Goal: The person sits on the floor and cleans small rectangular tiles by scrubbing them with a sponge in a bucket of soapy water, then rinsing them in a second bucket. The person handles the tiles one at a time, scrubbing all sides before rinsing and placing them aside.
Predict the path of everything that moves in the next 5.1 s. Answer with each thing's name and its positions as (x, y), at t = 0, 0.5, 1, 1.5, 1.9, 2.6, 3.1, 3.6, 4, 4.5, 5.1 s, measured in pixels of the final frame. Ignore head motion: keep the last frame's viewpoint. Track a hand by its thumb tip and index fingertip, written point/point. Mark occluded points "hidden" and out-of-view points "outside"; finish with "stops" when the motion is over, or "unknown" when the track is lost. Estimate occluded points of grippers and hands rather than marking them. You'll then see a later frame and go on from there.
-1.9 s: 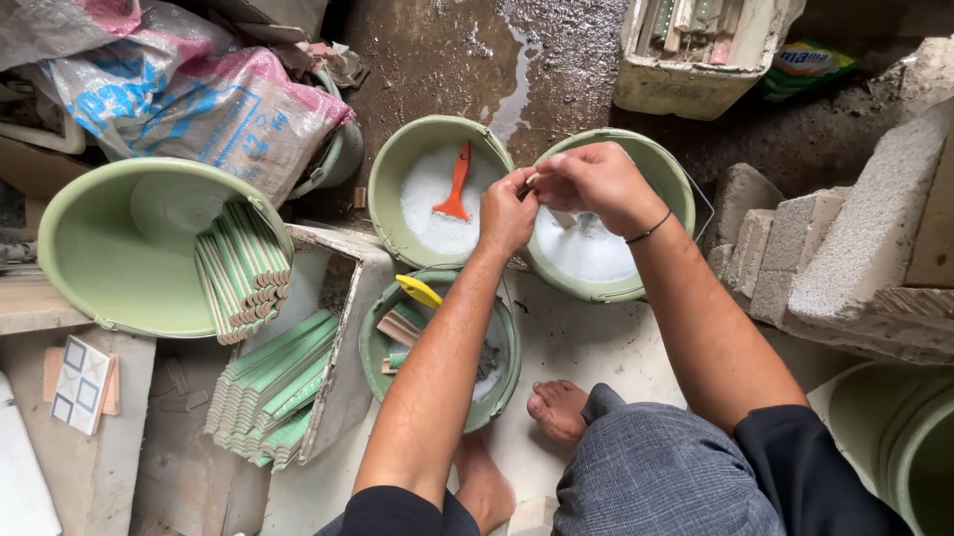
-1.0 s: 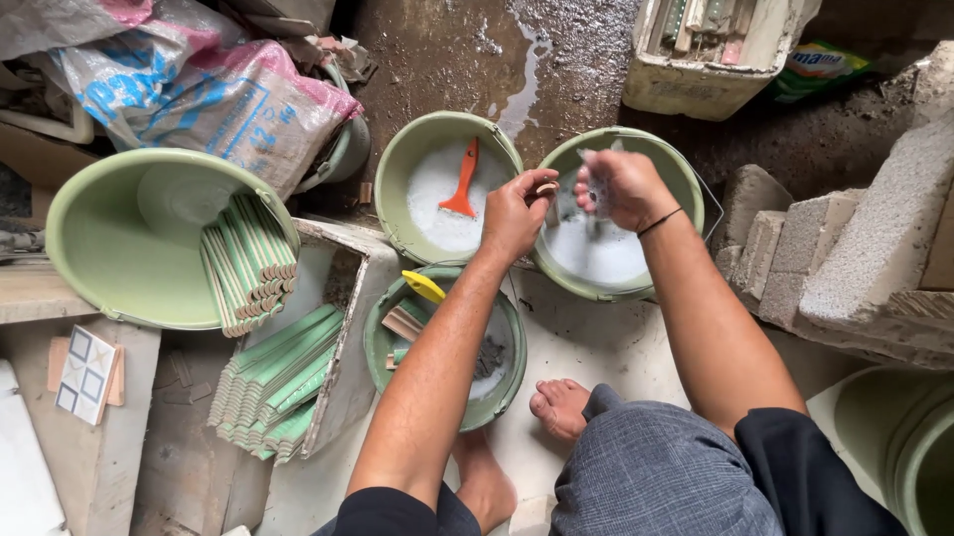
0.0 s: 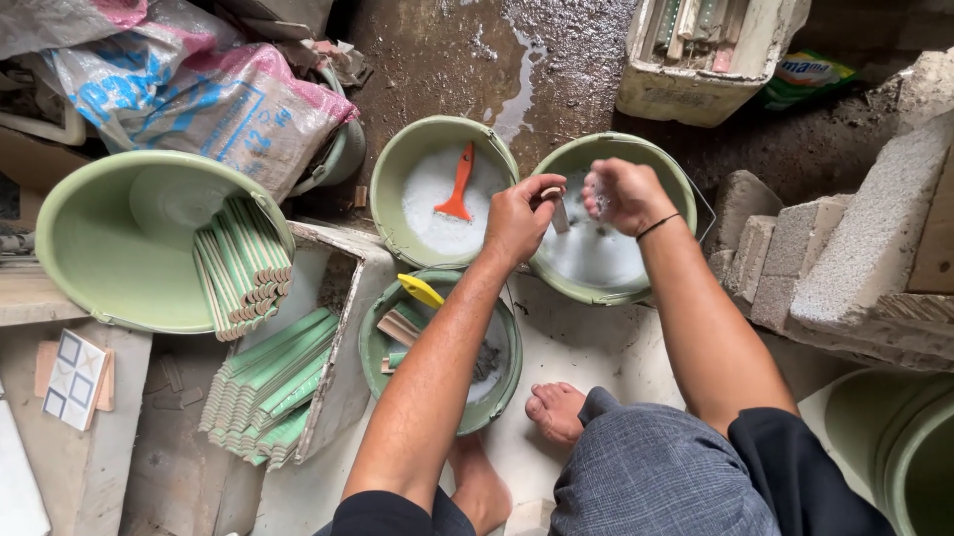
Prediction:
green ribbed tile strip: (559, 211) (577, 212) (563, 204) (548, 188) (533, 194) (569, 228) (569, 195) (543, 205) (556, 257) (555, 266) (549, 273)
left hand: (554, 199)/(564, 180) (573, 203)/(585, 182) (559, 197)/(572, 168) (543, 195)/(543, 176) (512, 196)/(519, 174) (564, 216)/(568, 199) (570, 207)/(580, 179) (558, 214)/(567, 183) (551, 268)/(567, 246) (551, 273)/(565, 248) (545, 281)/(559, 256)
right hand: (594, 166)/(587, 179) (600, 146)/(581, 141) (571, 226)/(561, 206) (560, 202)/(557, 177) (600, 188)/(598, 177) (578, 158)/(558, 171) (612, 164)/(601, 150) (598, 183)/(590, 171) (597, 197)/(590, 186) (589, 209)/(608, 228) (596, 210)/(584, 202)

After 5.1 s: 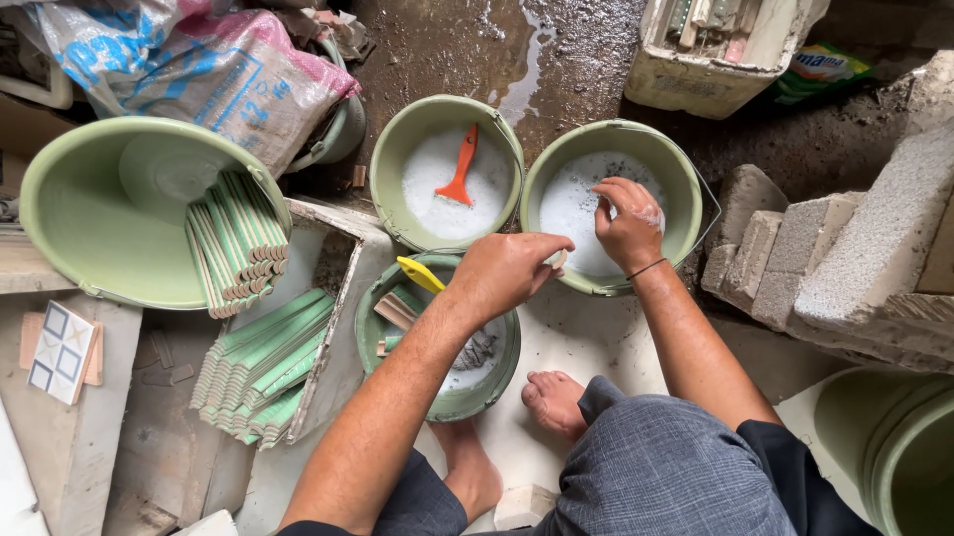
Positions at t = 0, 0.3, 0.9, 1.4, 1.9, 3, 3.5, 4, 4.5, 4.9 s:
green ribbed tile strip: (558, 261) (562, 256) (559, 257) (556, 262) (553, 267) (238, 247) (137, 282) (161, 278) (167, 273) (187, 277)
left hand: (552, 269)/(568, 244) (560, 265)/(573, 239) (554, 265)/(569, 239) (558, 272)/(566, 246) (552, 276)/(564, 250) (180, 247)/(157, 255) (175, 293)/(164, 276) (253, 299)/(209, 262) (219, 289)/(206, 257) (375, 331)/(384, 333)
right hand: (604, 199)/(592, 190) (603, 203)/(593, 196) (605, 200)/(595, 196) (605, 197)/(595, 194) (605, 198)/(595, 194) (606, 203)/(592, 190) (602, 204)/(591, 194) (595, 194)/(588, 186) (442, 238)/(428, 242) (453, 319)/(455, 309)

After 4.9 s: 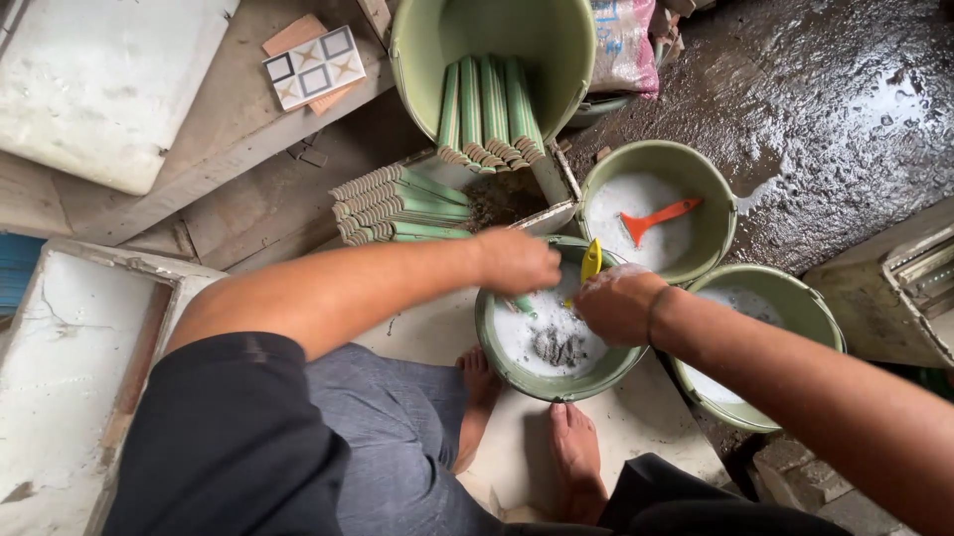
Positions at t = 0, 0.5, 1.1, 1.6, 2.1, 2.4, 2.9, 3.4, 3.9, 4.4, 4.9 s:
green ribbed tile strip: (522, 304) (520, 303) (519, 301) (511, 272) (511, 285) (512, 278) (510, 275) (515, 277) (529, 284) (537, 268) (520, 279)
gray scrubbing sponge: (558, 347) (562, 329) (554, 296) (539, 289) (532, 302) (538, 299) (540, 286) (543, 290) (557, 303) (577, 282) (588, 248)
left hand: (539, 273)/(542, 281) (538, 303)/(531, 304) (515, 302)/(517, 293) (512, 285)/(518, 276) (507, 293)/(514, 279) (512, 292)/(517, 276) (518, 294)/(522, 279) (515, 285)/(523, 276) (531, 293)/(536, 274) (543, 235)/(546, 230) (537, 241)/(559, 244)
right hand: (604, 319)/(610, 313) (565, 332)/(572, 326) (557, 296)/(554, 279) (541, 290)/(538, 267) (531, 305)/(531, 290) (532, 299)/(530, 285) (532, 285)/(530, 269) (534, 285)/(536, 274) (550, 310)/(549, 296) (566, 298)/(566, 270) (567, 257)/(575, 230)

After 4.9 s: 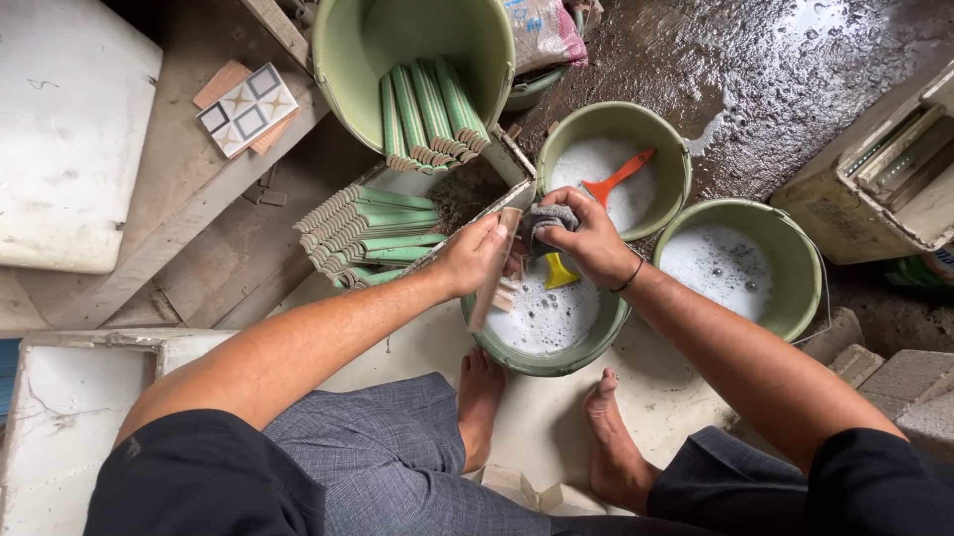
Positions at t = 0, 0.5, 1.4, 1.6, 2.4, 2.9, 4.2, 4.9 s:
green ribbed tile strip: (493, 270) (512, 252) (524, 256) (539, 256) (541, 245) (537, 241) (537, 229) (542, 265)
gray scrubbing sponge: (549, 223) (540, 246) (552, 243) (564, 231) (569, 229) (568, 227) (577, 213) (578, 239)
left hand: (501, 229)/(523, 226) (503, 246)/(516, 248) (519, 258)/(517, 277) (532, 251)/(533, 268) (531, 247)/(542, 252) (529, 242)/(539, 243) (541, 227)/(550, 215) (542, 245)/(551, 235)
right hand: (531, 237)/(533, 210) (523, 255)/(520, 227) (530, 243)/(524, 236) (539, 228)/(532, 228) (544, 234)/(542, 225) (540, 228)/(539, 221) (565, 216)/(561, 197) (572, 235)/(573, 230)

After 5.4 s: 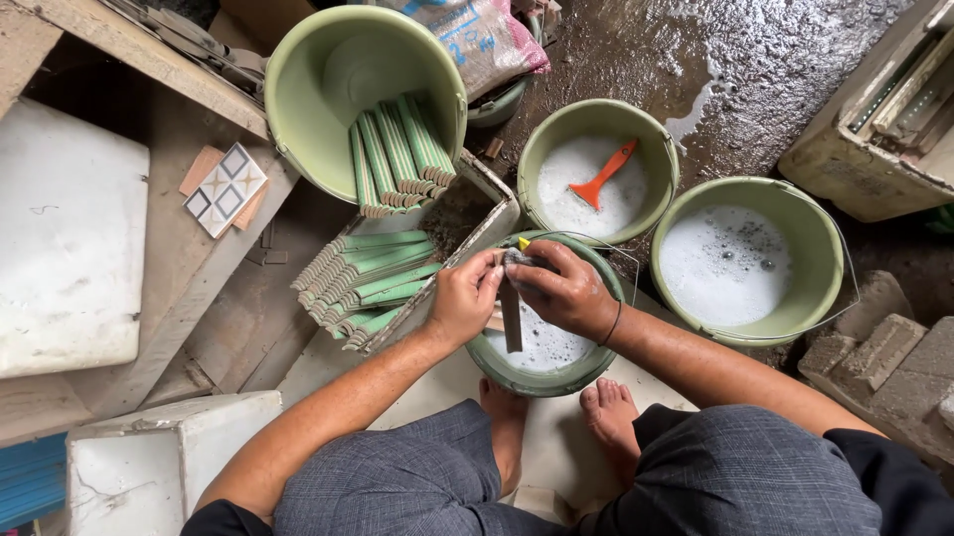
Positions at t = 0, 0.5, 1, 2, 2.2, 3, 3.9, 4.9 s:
green ribbed tile strip: (511, 308) (512, 307) (529, 288) (523, 250) (524, 270) (514, 268) (523, 262) (511, 274)
gray scrubbing sponge: (523, 265) (537, 270) (565, 242) (522, 278) (559, 228) (532, 259) hidden (543, 243)
left hand: (498, 265)/(509, 252) (505, 259)/(518, 245) (538, 313)/(539, 314) (502, 287)/(519, 275) (507, 293)/(522, 276) (502, 316)/(514, 285) (485, 272)/(512, 293) (483, 272)/(505, 290)
right hand: (519, 277)/(512, 273) (520, 269)/(514, 252) (549, 233)/(557, 223) (522, 282)/(512, 279) (560, 239)/(546, 230) (533, 266)/(524, 263) (493, 329)/(481, 320) (545, 252)/(532, 248)

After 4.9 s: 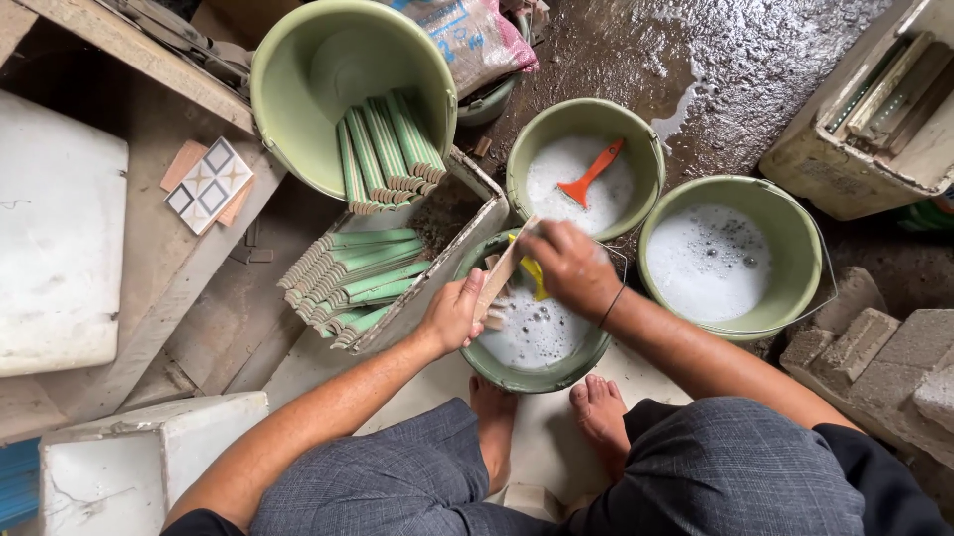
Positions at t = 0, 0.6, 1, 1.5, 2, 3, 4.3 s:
green ribbed tile strip: (502, 270) (506, 259) (507, 258) (500, 276) (497, 274) (508, 260) (498, 242)
gray scrubbing sponge: (534, 238) (488, 301) (488, 291) (500, 276) (542, 228) (513, 261) (535, 273)
left hand: (475, 267)/(496, 286) (481, 279)/(502, 287) (479, 278)/(493, 301) (478, 284)/(498, 294) (478, 285)/(497, 292) (486, 305)/(490, 271) (492, 256)/(484, 196)
right hand: (536, 247)/(523, 243) (500, 326)/(474, 304) (502, 312)/(479, 301) (508, 290)/(495, 282) (538, 237)/(531, 225) (518, 270)/(505, 264) (525, 280)/(525, 268)

